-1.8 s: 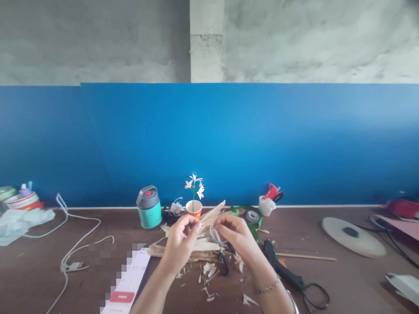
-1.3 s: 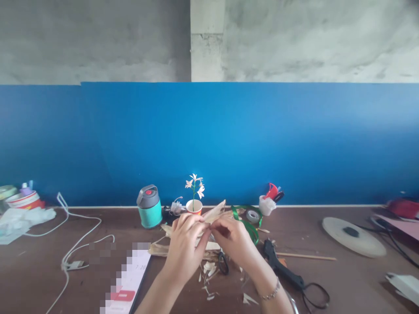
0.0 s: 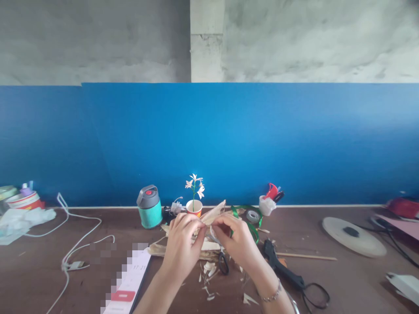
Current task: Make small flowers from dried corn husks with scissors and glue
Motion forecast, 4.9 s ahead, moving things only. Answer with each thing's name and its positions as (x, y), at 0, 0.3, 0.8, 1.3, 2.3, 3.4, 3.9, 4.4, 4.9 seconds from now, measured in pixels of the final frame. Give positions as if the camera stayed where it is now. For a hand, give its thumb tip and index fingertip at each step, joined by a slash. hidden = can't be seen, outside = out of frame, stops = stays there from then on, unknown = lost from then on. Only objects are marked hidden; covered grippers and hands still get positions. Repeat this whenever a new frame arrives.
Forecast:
left hand: (204, 226)/(206, 231) (205, 223)/(207, 228) (207, 222)/(206, 235) (209, 228)/(208, 243) (213, 233)/(213, 229) (214, 230)/(214, 237) (215, 227)/(215, 236) stops
right hand: (215, 226)/(212, 230) (207, 230)/(205, 238) (210, 225)/(206, 223) (213, 228)/(210, 231) (215, 225)/(216, 234) (210, 225)/(210, 230) (210, 225)/(209, 229) (210, 224)/(212, 230) (211, 222)/(211, 226)

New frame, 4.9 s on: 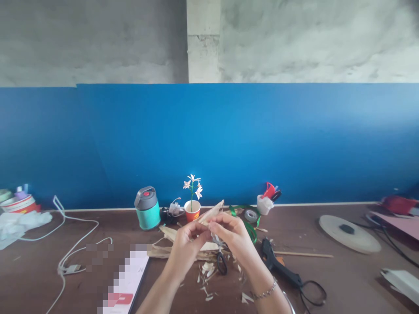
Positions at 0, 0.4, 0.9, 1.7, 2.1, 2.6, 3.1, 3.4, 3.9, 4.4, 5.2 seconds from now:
black hot glue gun: (275, 263) (275, 263) (275, 263) (275, 263) (275, 263) (276, 258) (276, 255) (229, 236) (215, 233) (213, 234) (264, 242)
thin wire stem with husk tip: (208, 229) (208, 228) (208, 229) (194, 265) (194, 266) (194, 258) (198, 261) (201, 260) stops
left hand: (213, 229)/(211, 234) (213, 230)/(211, 236) (214, 229)/(214, 237) (197, 253)/(196, 262) (198, 254)/(196, 265) (197, 254)/(195, 263) (200, 256)/(199, 260) (203, 255)/(201, 264) (203, 255)/(201, 258) (200, 259)/(200, 262) (204, 260)/(202, 263)
right hand: (209, 222)/(209, 226) (209, 223)/(211, 230) (208, 221)/(210, 228) (232, 236)/(229, 237) (238, 233)/(235, 235) (254, 232)/(249, 225) (280, 261)/(276, 251) (219, 243)/(222, 237) (204, 243)/(208, 237) (202, 247)/(205, 239) (256, 240)/(259, 241)

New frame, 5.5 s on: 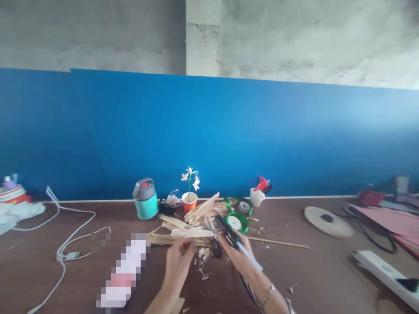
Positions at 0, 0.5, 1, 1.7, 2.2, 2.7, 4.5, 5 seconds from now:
black hot glue gun: (228, 233) (214, 253) (214, 253) (214, 253) (214, 253) (215, 253) (214, 252) (217, 262)
right hand: (221, 236)/(222, 236) (208, 257)/(208, 257) (209, 257)/(208, 257) (210, 257)/(210, 263) (211, 257)/(210, 262) (212, 258)/(211, 263) (211, 256)/(210, 261) (216, 266)/(215, 267)

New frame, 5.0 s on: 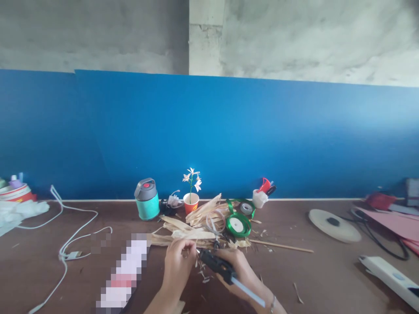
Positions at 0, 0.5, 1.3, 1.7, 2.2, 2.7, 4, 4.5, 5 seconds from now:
black hot glue gun: (218, 265) (271, 245) (274, 248) stops
thin wire stem with husk tip: (196, 249) (191, 242) (192, 243) (193, 243) (194, 244) stops
right hand: (217, 269)/(216, 269) (284, 257)/(269, 242) (210, 253)/(203, 252) (208, 246)/(203, 249) (201, 237)/(199, 238) (202, 239)/(200, 240) (202, 239)/(200, 237) (200, 233)/(199, 235) (200, 231)/(203, 238)

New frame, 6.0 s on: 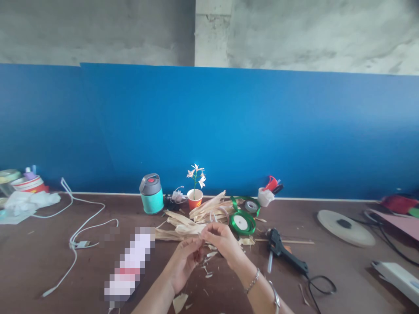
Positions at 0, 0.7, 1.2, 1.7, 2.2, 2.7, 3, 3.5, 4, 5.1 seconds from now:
thin wire stem with husk tip: (200, 246) (198, 252) (198, 253) (198, 254) (198, 254) (199, 253) (201, 249) (201, 247) stops
right hand: (200, 232)/(203, 238) (199, 234)/(202, 239) (199, 236)/(202, 235) (198, 241)/(202, 240) (198, 241)/(203, 241) (198, 240)/(202, 240) (198, 240)/(202, 240) (201, 241)/(203, 240) (202, 240)/(204, 240) (204, 239)/(205, 241)

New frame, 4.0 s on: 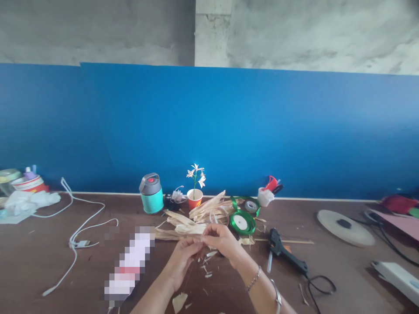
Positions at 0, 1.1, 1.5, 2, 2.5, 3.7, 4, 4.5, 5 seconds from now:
left hand: (205, 242)/(201, 253) (206, 243)/(203, 250) (206, 243)/(203, 248) (204, 241)/(204, 247) (203, 239)/(202, 242) (201, 239)/(203, 242) (200, 238)/(202, 244) (203, 240)/(205, 241) (203, 238)/(205, 244)
right hand: (202, 239)/(204, 239) (204, 238)/(204, 240) (203, 236)/(203, 235) (204, 231)/(208, 240) (204, 230)/(209, 236) (200, 236)/(203, 242) (200, 236)/(203, 242) (203, 234)/(205, 241) (204, 234)/(205, 238)

